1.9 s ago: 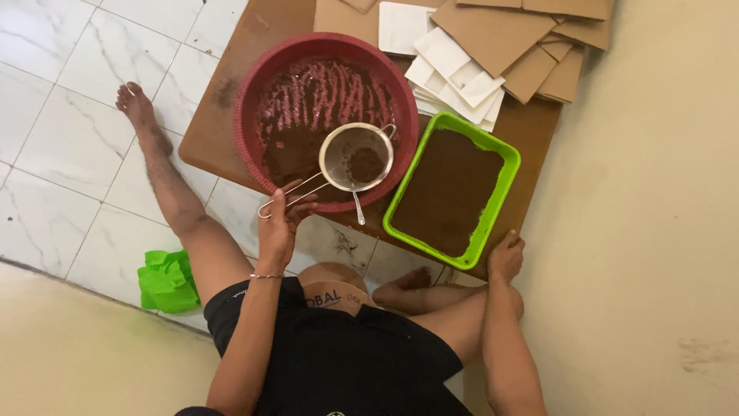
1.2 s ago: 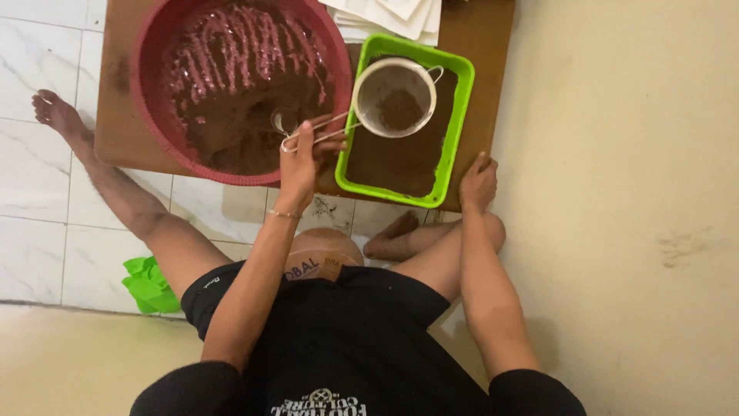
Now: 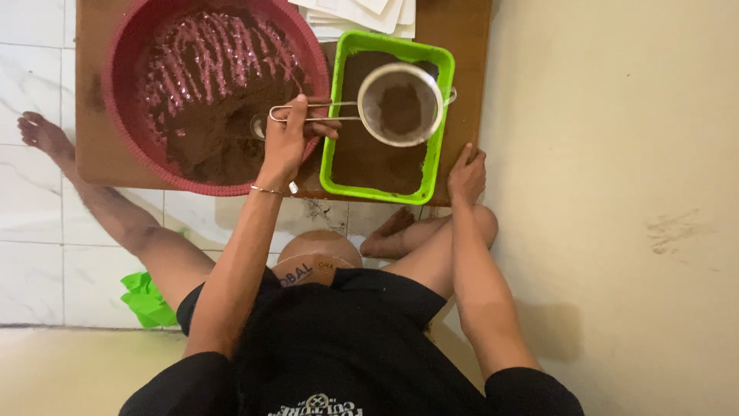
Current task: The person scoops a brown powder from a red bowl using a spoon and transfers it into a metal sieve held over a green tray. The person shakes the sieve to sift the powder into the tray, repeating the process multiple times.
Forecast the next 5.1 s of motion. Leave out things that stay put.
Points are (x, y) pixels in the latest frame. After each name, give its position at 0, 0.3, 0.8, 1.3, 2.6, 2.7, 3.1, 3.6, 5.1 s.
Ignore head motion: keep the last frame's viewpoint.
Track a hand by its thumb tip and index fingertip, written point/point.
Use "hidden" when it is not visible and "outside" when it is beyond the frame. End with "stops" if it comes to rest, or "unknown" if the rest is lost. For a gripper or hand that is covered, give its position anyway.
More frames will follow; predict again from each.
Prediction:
metal mesh sieve: (395, 105) (393, 80) (408, 64) (407, 44) (375, 106) (373, 101) (373, 107) (363, 116) (360, 109)
left hand: (296, 96)/(326, 98) (298, 79)/(327, 81) (317, 53)/(342, 60) (314, 46)/(342, 47) (279, 88)/(307, 95) (278, 92)/(306, 97) (278, 96)/(305, 101) (264, 90)/(292, 100) (255, 86)/(281, 94)

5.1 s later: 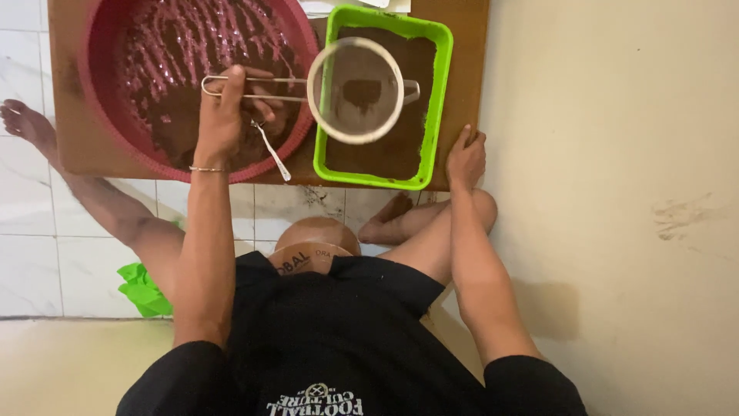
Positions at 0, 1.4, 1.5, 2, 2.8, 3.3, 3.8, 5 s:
metal mesh sieve: (351, 90) (354, 111) (353, 88) (368, 98) (407, 111) (411, 112) (290, 118) (112, 98)
left hand: (238, 68)/(267, 76) (247, 80)/(273, 91) (246, 77)/(273, 81) (261, 66)/(285, 82) (310, 73)/(335, 91) (309, 86)/(340, 93) (203, 173)/(228, 157) outside/(44, 141)
right hand: (468, 128)/(471, 135) (468, 128)/(471, 133) (467, 128)/(471, 134) (466, 128)/(470, 135) (466, 129)/(470, 135) (470, 123)/(474, 132) (466, 119)/(471, 130) (302, 172)/(293, 177)

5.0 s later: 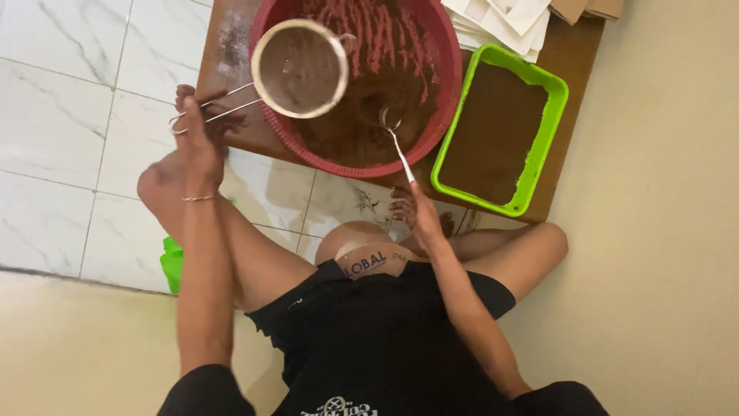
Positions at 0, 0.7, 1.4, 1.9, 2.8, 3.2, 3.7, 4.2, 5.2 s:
metal mesh sieve: (296, 70) (308, 65) (311, 79) (318, 76) (323, 80) (324, 76) (334, 86) (334, 84) (341, 84)
metal spoon: (397, 144) (434, 117) (399, 156) (443, 115) (401, 144) (416, 132) (369, 96) (435, 109) (405, 147)
left hand: (183, 101)/(221, 91) (195, 72)/(236, 69) (207, 78)/(242, 94) (207, 76)/(238, 89) (210, 76)/(224, 101) (213, 69)/(251, 72) (238, 75)/(269, 78) (237, 70)/(271, 75) (245, 77)/(281, 97)
right hand: (417, 183)/(401, 185) (451, 147)/(449, 139) (409, 169)/(396, 171) (454, 137)/(455, 121) (417, 159)/(405, 156) (432, 153)/(423, 146) (386, 135)/(382, 110) (452, 146)/(445, 133) (543, 187)/(554, 182)

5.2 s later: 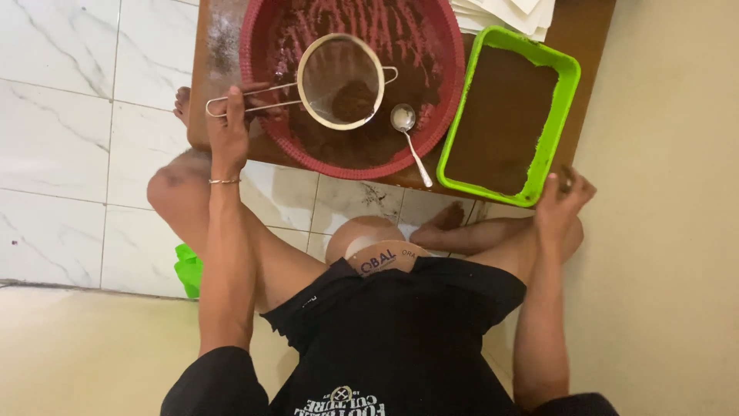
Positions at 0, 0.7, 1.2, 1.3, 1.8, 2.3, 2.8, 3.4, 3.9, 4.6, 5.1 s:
metal mesh sieve: (336, 82) (309, 80) (319, 82) (324, 81) (326, 101) (328, 92) (347, 87) (472, 84) (518, 136) (522, 151) (531, 142)
left hand: (235, 83)/(274, 100) (214, 111)/(235, 123) (224, 115)/(249, 128) (231, 119)/(260, 131) (234, 149)/(263, 143) (238, 142)/(262, 136) (258, 134)/(283, 122) (375, 107)/(394, 96) (441, 115)/(457, 119) (459, 106)/(470, 119) (471, 96)/(484, 109)
right hand: (552, 170)/(564, 164) (555, 158)/(565, 162) (560, 159)/(566, 163) (559, 159)/(565, 163) (557, 160)/(561, 164) (556, 161)/(561, 166) (556, 165)/(559, 169) (556, 171)/(561, 174) (550, 175)/(556, 177) (546, 177)/(551, 178) (544, 178)/(549, 177)

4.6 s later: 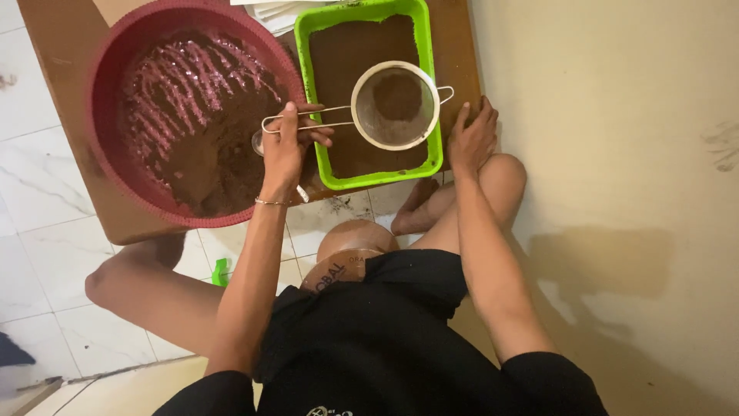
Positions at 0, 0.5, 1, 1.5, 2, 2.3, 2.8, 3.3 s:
metal mesh sieve: (390, 106) (392, 94) (398, 93) (400, 119) (408, 128) (410, 128) (402, 111) (372, 90)
left hand: (285, 105)/(316, 105) (288, 89)/(320, 89) (295, 89)/(327, 90) (304, 102)/(331, 106) (309, 108)/(339, 111) (312, 107)/(341, 112) (302, 103)/(333, 106) (269, 96)/(302, 94)

